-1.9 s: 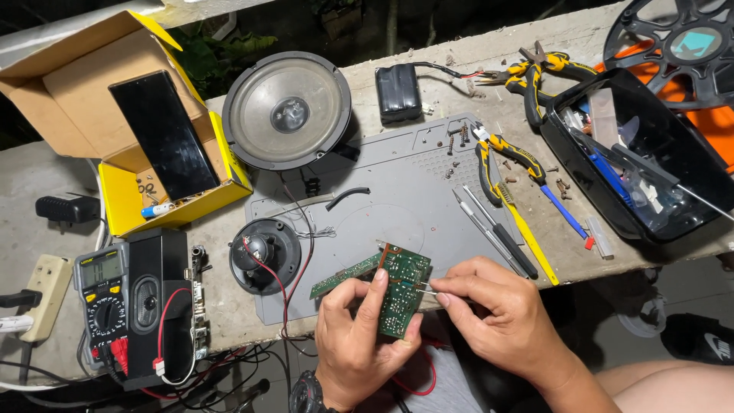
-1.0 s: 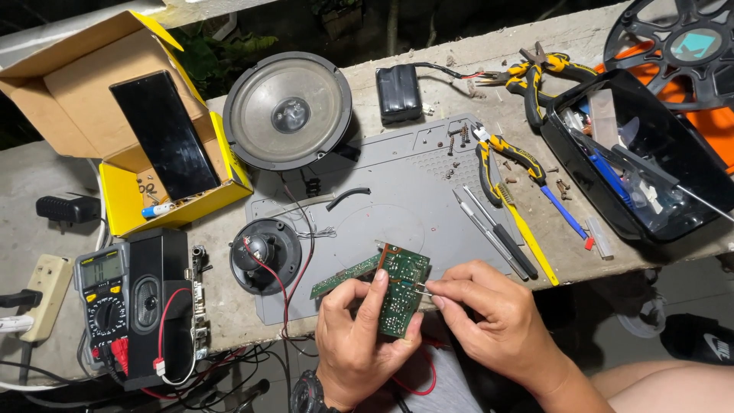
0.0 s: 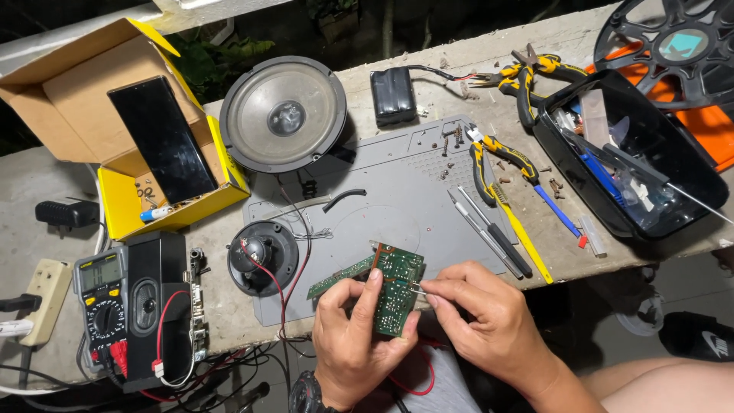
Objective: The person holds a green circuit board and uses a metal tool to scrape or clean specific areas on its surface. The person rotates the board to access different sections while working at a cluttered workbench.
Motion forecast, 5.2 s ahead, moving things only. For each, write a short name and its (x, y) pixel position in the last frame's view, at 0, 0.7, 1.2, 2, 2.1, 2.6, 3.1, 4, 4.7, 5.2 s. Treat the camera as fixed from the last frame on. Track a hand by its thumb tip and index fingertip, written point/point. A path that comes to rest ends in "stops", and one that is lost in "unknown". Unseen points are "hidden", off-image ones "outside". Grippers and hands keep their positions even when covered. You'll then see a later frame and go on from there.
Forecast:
metal tweezers: (444, 298) (443, 300) (443, 301) (442, 298) (440, 298) (443, 296) (442, 297) (441, 299) (448, 290) (469, 284)
left hand: (414, 311)/(374, 275) (415, 309)/(372, 275) (414, 310)/(372, 274) (415, 309)/(373, 275) (415, 309)/(373, 275) (415, 309)/(372, 274) (415, 309)/(373, 274) (414, 308)/(373, 274) (415, 308)/(372, 273) (436, 338)/(387, 277)
right hand: (433, 295)/(422, 286) (431, 295)/(422, 286) (432, 297)/(421, 288) (433, 295)/(424, 285) (430, 295)/(421, 286) (432, 293)/(425, 285) (431, 295)/(422, 286) (430, 298)/(421, 293) (436, 287)/(431, 282) (453, 288)/(447, 268)

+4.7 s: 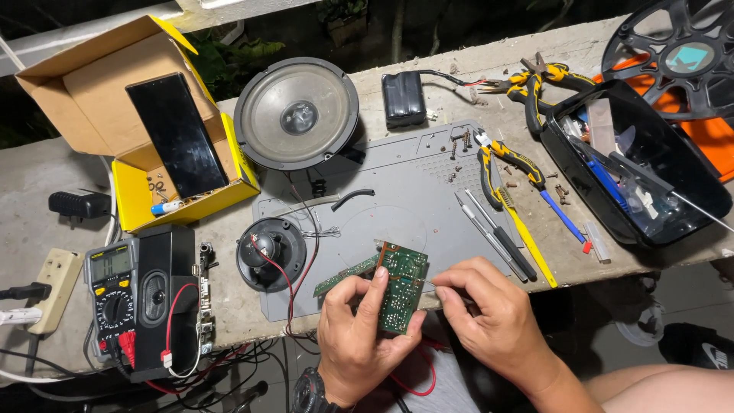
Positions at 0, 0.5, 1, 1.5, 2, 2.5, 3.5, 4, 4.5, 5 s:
green circuit board: (398, 289) (397, 295) (431, 348) stops
metal tweezers: (454, 291) (474, 286) (479, 310) (500, 305) (522, 282) (516, 281) (514, 259) (535, 281) (535, 281) (526, 286)
left hand: (420, 308)/(379, 272) (441, 338)/(395, 276) (447, 315)/(435, 281) (457, 298)/(454, 300) (419, 184)/(391, 207) (400, 186)/(385, 195) (343, 151)/(418, 176) (316, 177)/(458, 202) (461, 267)/(448, 233) (461, 269)/(462, 272)
right hand: (443, 288)/(437, 283) (459, 289)/(453, 270) (464, 314)/(447, 298) (482, 305)/(471, 290) (506, 279)/(501, 262) (501, 280)/(495, 264) (495, 268)/(496, 233) (510, 263)/(480, 239) (507, 268)/(479, 249) (489, 281)/(463, 280)

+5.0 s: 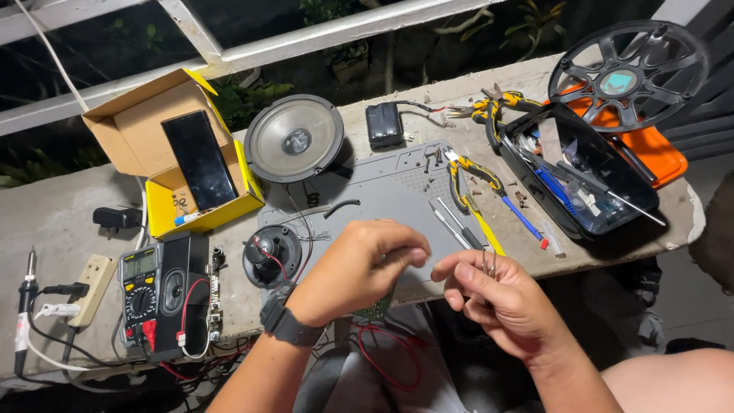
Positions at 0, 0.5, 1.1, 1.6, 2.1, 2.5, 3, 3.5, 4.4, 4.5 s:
green circuit board: (374, 303) (374, 303) (360, 284) (352, 285) (356, 286) (358, 288) (360, 290) (363, 292) (378, 287) (378, 287)
metal tweezers: (489, 275) (447, 272) (441, 277) (464, 267) (456, 270) (447, 273) (445, 273) (446, 273) (434, 296) (438, 297)
left hand: (423, 255)/(425, 259) (379, 290)/(353, 265) (377, 312)/(356, 272) (373, 317)/(355, 275) (372, 318)/(358, 277) (372, 318)/(358, 278) (371, 319)/(359, 278) (369, 320)/(358, 279) (380, 312)/(378, 314) (378, 317)/(378, 319)
right hand: (457, 272)/(436, 273) (438, 275)/(428, 249) (438, 276)/(428, 266) (462, 288)/(447, 242) (441, 282)/(443, 269) (433, 283)/(435, 275) (433, 283)/(435, 275) (434, 282)/(437, 274) (413, 311)/(417, 303) (419, 313)/(423, 307)

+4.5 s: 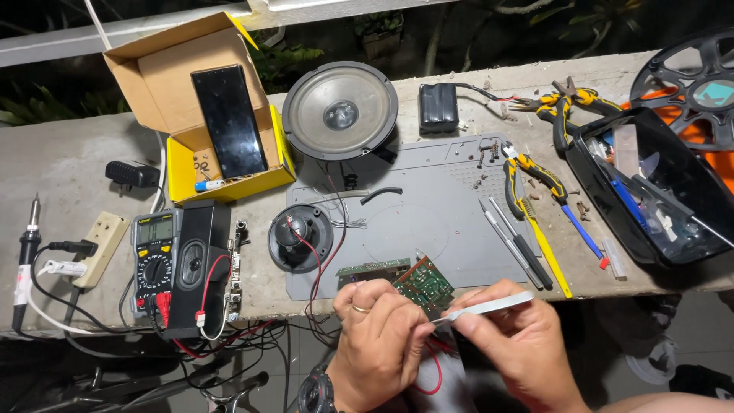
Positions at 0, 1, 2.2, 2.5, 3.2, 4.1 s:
metal tweezers: (484, 307) (502, 304) (488, 281) (489, 283) (489, 292) (486, 293)
left hand: (425, 324)/(420, 325) (440, 327)/(437, 333) (416, 319)/(409, 275) stops
right hand: (461, 321)/(466, 315) (482, 320)/(484, 306) (471, 291)/(470, 282) (471, 291)/(471, 284) (465, 297)/(470, 289) (462, 300)/(464, 293)

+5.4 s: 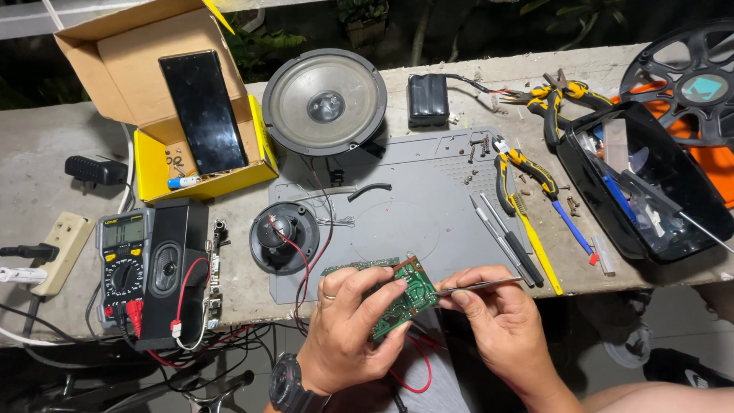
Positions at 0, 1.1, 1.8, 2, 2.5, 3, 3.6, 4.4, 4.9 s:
metal tweezers: (477, 286) (476, 286) (475, 287) (475, 285) (477, 286) (475, 302) (478, 298) (481, 289) (469, 312)
left hand: (402, 318)/(400, 284) (403, 319)/(403, 286) (401, 318)/(401, 284) (402, 318)/(400, 282) (403, 317)/(400, 282) (404, 316)/(398, 276) (405, 317)/(399, 277) (405, 317)/(399, 277) (423, 321)/(415, 300)
right hand: (459, 293)/(460, 285) (457, 295)/(456, 288) (456, 294)/(454, 287) (456, 294)/(455, 288) (456, 293)/(455, 285) (448, 306)/(455, 294) (452, 303)/(453, 291) (459, 294)/(461, 284) (439, 318)/(445, 307)

